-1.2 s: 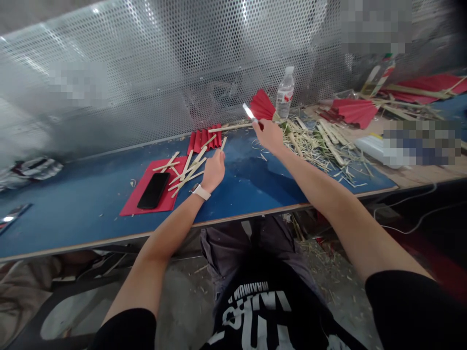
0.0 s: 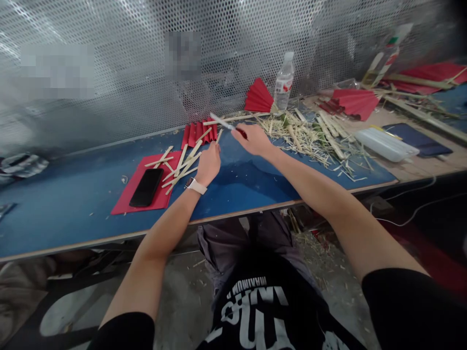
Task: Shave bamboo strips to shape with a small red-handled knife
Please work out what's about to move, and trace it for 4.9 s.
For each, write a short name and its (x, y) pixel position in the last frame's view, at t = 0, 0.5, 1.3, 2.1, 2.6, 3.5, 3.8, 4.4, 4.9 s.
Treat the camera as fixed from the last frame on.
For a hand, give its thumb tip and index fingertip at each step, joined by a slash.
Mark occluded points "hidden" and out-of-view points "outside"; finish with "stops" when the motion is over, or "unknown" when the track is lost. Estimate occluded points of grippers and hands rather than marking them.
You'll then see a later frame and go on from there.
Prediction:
small red-handled knife: (230, 127) (225, 132) (260, 108) (235, 139) (236, 135) (255, 127) (243, 134) (262, 121) (269, 115)
flat pale bamboo strip: (217, 140) (217, 140) (217, 143) (220, 143) (221, 147) (224, 155) (231, 167) (236, 151) (236, 139)
right hand: (232, 130)/(236, 137) (228, 135)/(233, 139) (259, 108)/(263, 121) (235, 144)/(238, 144) (236, 139)/(240, 139) (245, 126)/(247, 136) (235, 143)/(240, 145) (248, 130)/(252, 128) (254, 123)/(259, 124)

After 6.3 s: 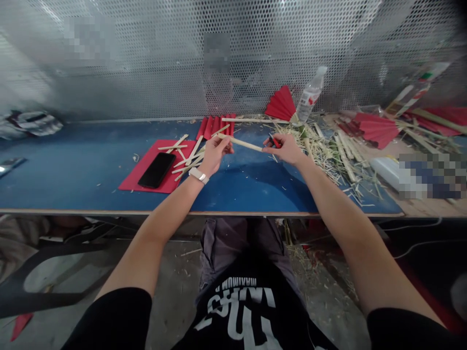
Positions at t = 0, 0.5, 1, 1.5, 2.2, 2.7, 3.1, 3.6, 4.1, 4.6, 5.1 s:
small red-handled knife: (274, 141) (284, 131) (287, 130) (291, 127) (252, 147) (253, 149) (251, 150) (253, 141) (252, 149) stops
flat pale bamboo strip: (242, 143) (252, 140) (253, 143) (256, 143) (243, 114) (243, 116) (248, 121) (247, 124) (244, 119) (246, 120) (251, 118)
left hand: (232, 134)/(232, 141) (239, 145)/(243, 143) (240, 147)/(241, 150) (241, 150)/(238, 158) (236, 142)/(236, 145) (239, 145)/(239, 149) (245, 148)/(242, 152) (244, 148)/(242, 152) (242, 147)/(240, 150) (246, 151)/(240, 152) (249, 151)/(242, 153)
right hand: (262, 151)/(265, 146) (270, 129)/(271, 126) (270, 131)/(275, 123) (277, 124)/(275, 117) (251, 150)/(252, 155) (252, 151)/(254, 154) (251, 152)/(252, 155) (254, 142)/(258, 148) (251, 151)/(255, 154) (252, 153)/(252, 155) (251, 155)/(250, 155)

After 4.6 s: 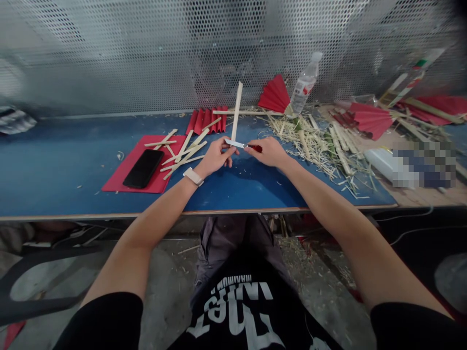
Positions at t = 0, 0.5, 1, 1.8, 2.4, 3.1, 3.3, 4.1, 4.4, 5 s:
flat pale bamboo strip: (236, 113) (242, 110) (236, 116) (249, 115) (250, 117) (253, 117) (257, 119) (250, 121) stops
left hand: (238, 146)/(232, 147) (241, 147)/(234, 148) (242, 151)/(237, 154) (247, 150)/(241, 160) (247, 151)/(239, 161) (245, 150)/(241, 160) (246, 153)/(243, 160) stops
right hand: (245, 148)/(245, 150) (244, 150)/(243, 150) (242, 152)/(243, 155) (238, 150)/(249, 163) (237, 149)/(254, 161) (239, 149)/(251, 161) (240, 152)/(254, 163) (238, 147)/(247, 161) (239, 145)/(249, 160) (237, 152)/(246, 164)

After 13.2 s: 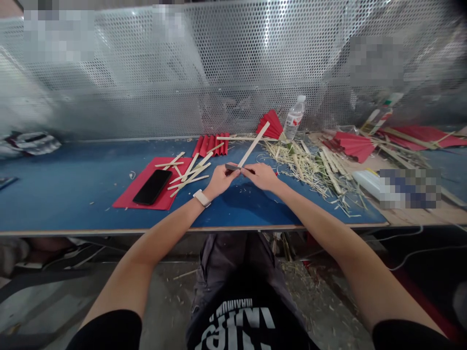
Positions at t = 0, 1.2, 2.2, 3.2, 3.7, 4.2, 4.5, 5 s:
small red-handled knife: (241, 169) (254, 150) (244, 170) (250, 162) (254, 156) (250, 157) (247, 158) (247, 161)
flat pale bamboo strip: (254, 145) (245, 153) (240, 177) (224, 162) (223, 165) (228, 161) stops
left hand: (242, 170)/(238, 171) (232, 166)/(234, 167) (229, 156)/(228, 165) (227, 155)/(227, 163) (233, 161)/(230, 162) (232, 157)/(235, 164) stops
right hand: (240, 169)/(245, 178) (254, 154)/(251, 149) (238, 177)/(245, 178) (242, 167)/(247, 170) (251, 164)/(247, 158) (250, 154)/(247, 164) (244, 161)/(250, 168) (244, 163)/(248, 168)

